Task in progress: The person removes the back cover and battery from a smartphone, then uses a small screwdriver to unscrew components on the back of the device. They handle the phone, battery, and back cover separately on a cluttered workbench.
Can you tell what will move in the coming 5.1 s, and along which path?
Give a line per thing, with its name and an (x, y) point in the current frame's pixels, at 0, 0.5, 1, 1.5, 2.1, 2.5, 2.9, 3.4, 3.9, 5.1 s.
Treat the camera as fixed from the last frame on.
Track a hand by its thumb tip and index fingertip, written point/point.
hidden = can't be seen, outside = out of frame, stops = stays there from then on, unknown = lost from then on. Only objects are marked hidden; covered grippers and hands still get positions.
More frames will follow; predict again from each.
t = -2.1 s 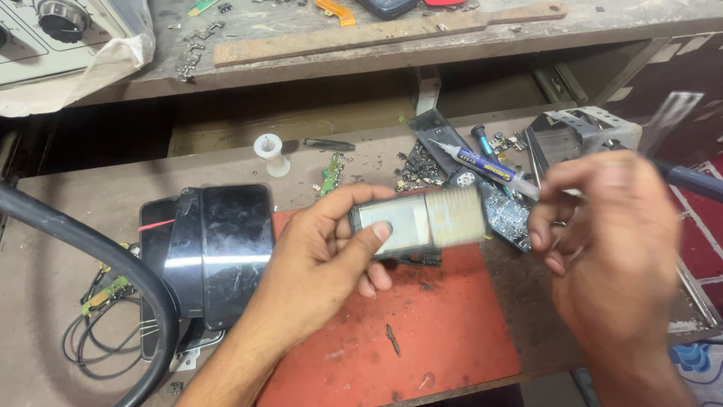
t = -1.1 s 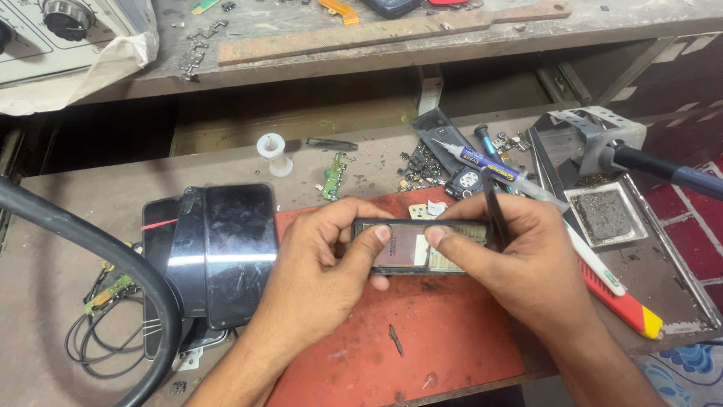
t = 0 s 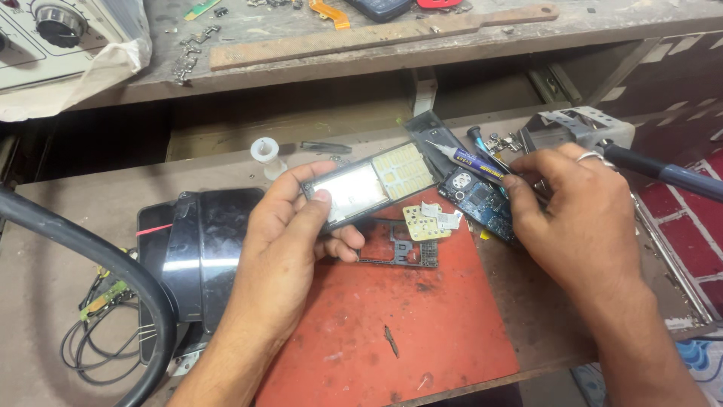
keypad phone front housing: (368, 188) (370, 187) (373, 189) (377, 194) (398, 232) (404, 228) (413, 226) (413, 225) (418, 222) (411, 228)
blue circuit board: (480, 201) (471, 198) (477, 197) (545, 177) (449, 206) (425, 221) (411, 225) (411, 224) (416, 221) (413, 228)
left hand: (324, 196)/(338, 169) (325, 195)/(339, 169) (328, 196)/(342, 170) (327, 197)/(345, 172) (337, 206)/(370, 190) (336, 202)/(375, 191) (337, 203)/(381, 194) (368, 229)/(380, 191) (365, 215)/(388, 189) (378, 234)/(392, 209)
right hand: (511, 180)/(518, 165) (490, 205)/(504, 199) (492, 226)/(504, 216) (593, 173)/(567, 174) (475, 236)/(469, 198) (452, 249)/(446, 211) (439, 256)/(429, 217) (438, 250)/(429, 211) (450, 244)/(440, 210) (476, 212)/(455, 201)

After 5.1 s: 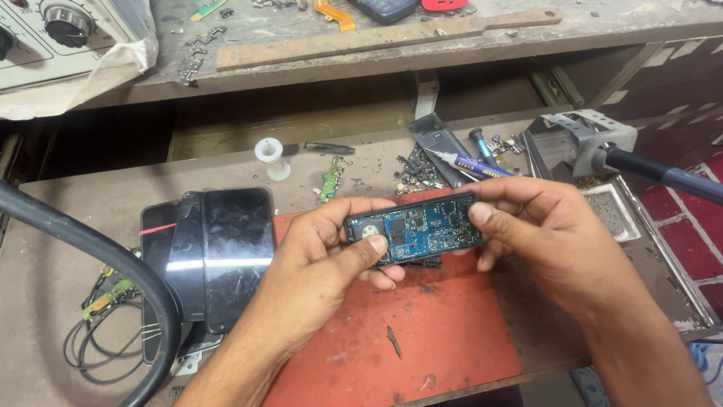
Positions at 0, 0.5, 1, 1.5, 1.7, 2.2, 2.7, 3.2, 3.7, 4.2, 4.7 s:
keypad phone front housing: (413, 231) (416, 236) (414, 232) (421, 234) (413, 237) (412, 233) (338, 155) (324, 154) (368, 183) (394, 210) (412, 217)
blue circuit board: (416, 231) (418, 237) (416, 232) (424, 236) (415, 239) (413, 233) (339, 155) (326, 154) (371, 183) (395, 210) (417, 220)
black phone inner frame: (424, 263) (424, 263) (424, 263) (424, 263) (424, 263) (424, 263) (424, 263) (373, 240) (528, 177) (477, 159) (402, 217)
left hand: (381, 236)/(395, 211) (384, 242)/(400, 219) (379, 239)/(393, 214) (388, 236)/(402, 223) (380, 231)/(392, 225) (390, 242)/(394, 219) (306, 173)/(307, 150) (285, 170)/(286, 144) (317, 185)/(324, 155) (339, 199)/(360, 177) (344, 208)/(374, 178)
right hand: (478, 215)/(457, 204) (479, 219)/(463, 209) (473, 216)/(458, 209) (475, 234)/(468, 199) (464, 240)/(452, 202) (461, 241)/(443, 196) (419, 253)/(421, 209) (400, 253)/(394, 233) (531, 160)/(481, 152) (492, 190)/(464, 154) (409, 246)/(406, 187)

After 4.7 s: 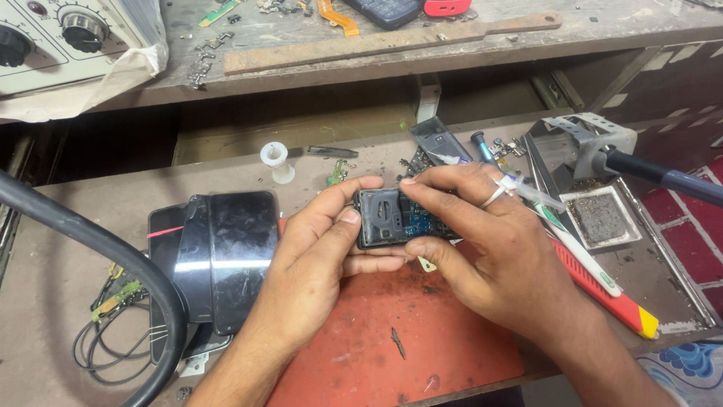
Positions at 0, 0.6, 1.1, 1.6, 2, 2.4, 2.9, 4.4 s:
keypad phone front housing: (416, 218) (409, 217) (415, 216) (417, 216) (407, 214) (412, 214) (423, 237) (376, 215)
blue circuit board: (420, 222) (407, 218) (413, 218) (414, 217) (410, 214) (413, 215) (425, 238) (380, 216)
black phone inner frame: (407, 217) (409, 216) (415, 216) (417, 216) (407, 213) (412, 214) (422, 237) (376, 215)
purple flux syringe: (508, 183) (508, 183) (508, 183) (508, 183) (508, 183) (508, 183) (508, 183) (525, 180)
left hand: (349, 210)/(378, 181) (365, 219)/(374, 185) (372, 221)/(385, 193) (381, 224)/(385, 193) (368, 217)/(379, 198) (373, 218)/(381, 200) (378, 225)/(394, 226) (340, 195)/(352, 190)
right hand: (413, 247)/(410, 188) (444, 228)/(454, 154) (467, 208)/(453, 185) (466, 205)/(456, 187) (463, 223)/(449, 214) (469, 217)/(449, 203) (479, 227)/(459, 220) (525, 196)/(549, 187)

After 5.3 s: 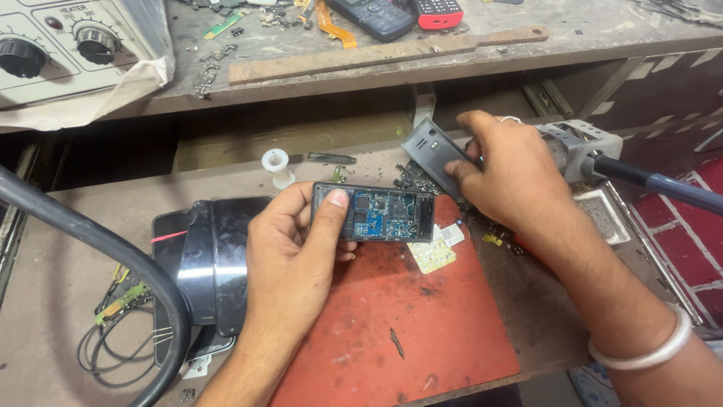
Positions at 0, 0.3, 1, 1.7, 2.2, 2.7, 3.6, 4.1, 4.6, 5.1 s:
keypad phone front housing: (373, 214) (371, 214) (394, 220) (410, 224) (409, 219) (407, 230) (409, 214) (415, 214) (516, 36) outside
blue circuit board: (377, 215) (377, 215) (396, 221) hidden hidden hidden hidden hidden hidden hidden
black phone inner frame: (373, 214) (372, 214) (394, 220) hidden hidden hidden hidden hidden hidden hidden
dark phone back cover: (441, 158) (456, 154) (500, 157) (411, 219) (412, 214) (410, 224) (414, 201) hidden hidden hidden
left hand: (340, 195)/(351, 198) (340, 195)/(351, 198) (351, 210)/(356, 186) (346, 230)/(371, 187) (359, 222)/(367, 186) (363, 218)/(374, 210) (364, 214)/(373, 198) (354, 207)/(347, 175) (367, 220)/(352, 173) (382, 225)/(370, 170)
right hand: (454, 167)/(461, 120) (473, 151)/(472, 137) (535, 132)/(484, 124) (420, 256)/(405, 208) (452, 218)/(452, 162) (457, 226)/(442, 196) (452, 217)/(453, 183) (461, 251)/(461, 184) (504, 72)/(560, 49) (462, 4)/outside

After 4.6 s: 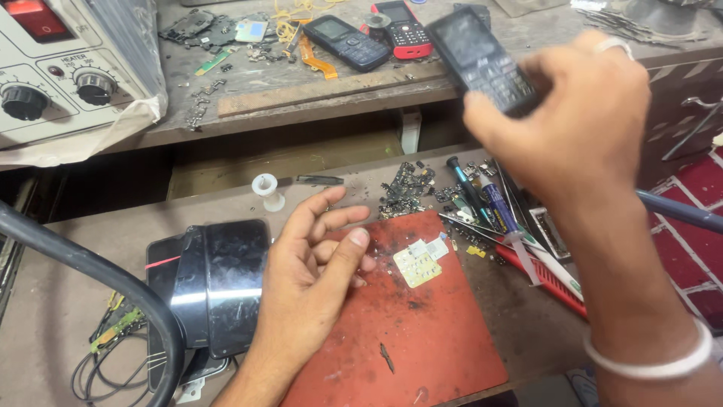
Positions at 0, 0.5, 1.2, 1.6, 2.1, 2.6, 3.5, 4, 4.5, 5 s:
keypad phone front housing: (483, 64) (457, 18) (468, 51) stops
yellowish keypad dome sheet: (417, 266) (417, 266) (417, 266) (417, 266) (443, 263) (437, 263) (454, 213) (504, 50) (501, 47) (497, 44)
black smartphone: (235, 285) (235, 285) (235, 285) (235, 285) (235, 285) (235, 285) (235, 285) (235, 285) (235, 285) (278, 326)
small metal shield plate: (418, 249) (418, 249) (418, 249) (425, 252) (432, 255) stops
metal shield plate with white label: (436, 248) (436, 248) (436, 248) (436, 248) hidden hidden (461, 245) (456, 242) (456, 242) hidden
left hand: (357, 238)/(342, 193) (372, 241)/(359, 190) (445, 1)/(434, 22) (424, 228)/(430, 218) (417, 273)/(418, 237) (420, 271)/(411, 237) (432, 200)/(429, 194) (443, 184)/(428, 124) (409, 191)/(397, 166) (299, 256)/(248, 218)
right hand: (475, 96)/(524, 74) (436, 35)/(489, 30) (495, 10)/outside (468, 140)/(474, 127) (463, 261)/(439, 236) (484, 211)/(483, 205) (467, 229)/(473, 204) (528, 39)/(527, 46) unknown

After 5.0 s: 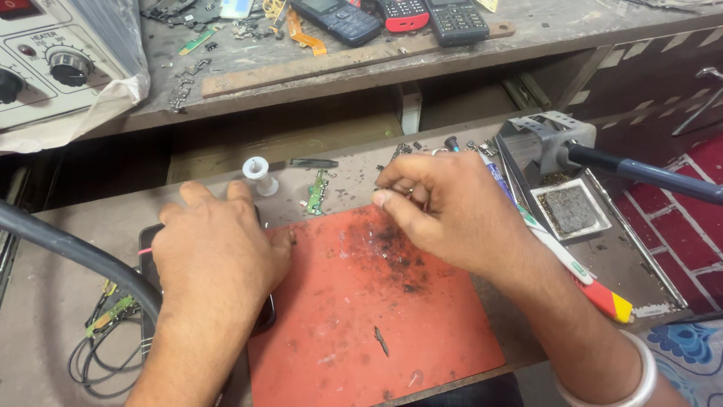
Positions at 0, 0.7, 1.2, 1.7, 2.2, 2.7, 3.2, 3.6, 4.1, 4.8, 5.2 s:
black smartphone: (262, 311) (264, 316) (381, 194) (402, 210) (396, 223) (398, 224) (417, 221) (367, 184) (353, 201) (356, 209) (352, 208)
left hand: (286, 240)/(232, 202) (269, 221)/(240, 187) (337, 173)/(331, 157) (341, 206)/(341, 179) (333, 193)/(344, 158) (335, 198)/(347, 165) (381, 236)/(394, 188) (366, 207)/(341, 156) (382, 220)/(307, 131) (387, 234)/(319, 141) (390, 242)/(309, 145)
right hand: (385, 196)/(386, 188) (375, 214)/(377, 200) (398, 233)/(395, 209) (430, 229)/(432, 205) (447, 217)/(415, 203) (442, 229)/(414, 200) (434, 237)/(467, 166) (408, 268)/(410, 222) (426, 262)/(413, 242) (425, 278)/(432, 274) (422, 271)/(427, 265)

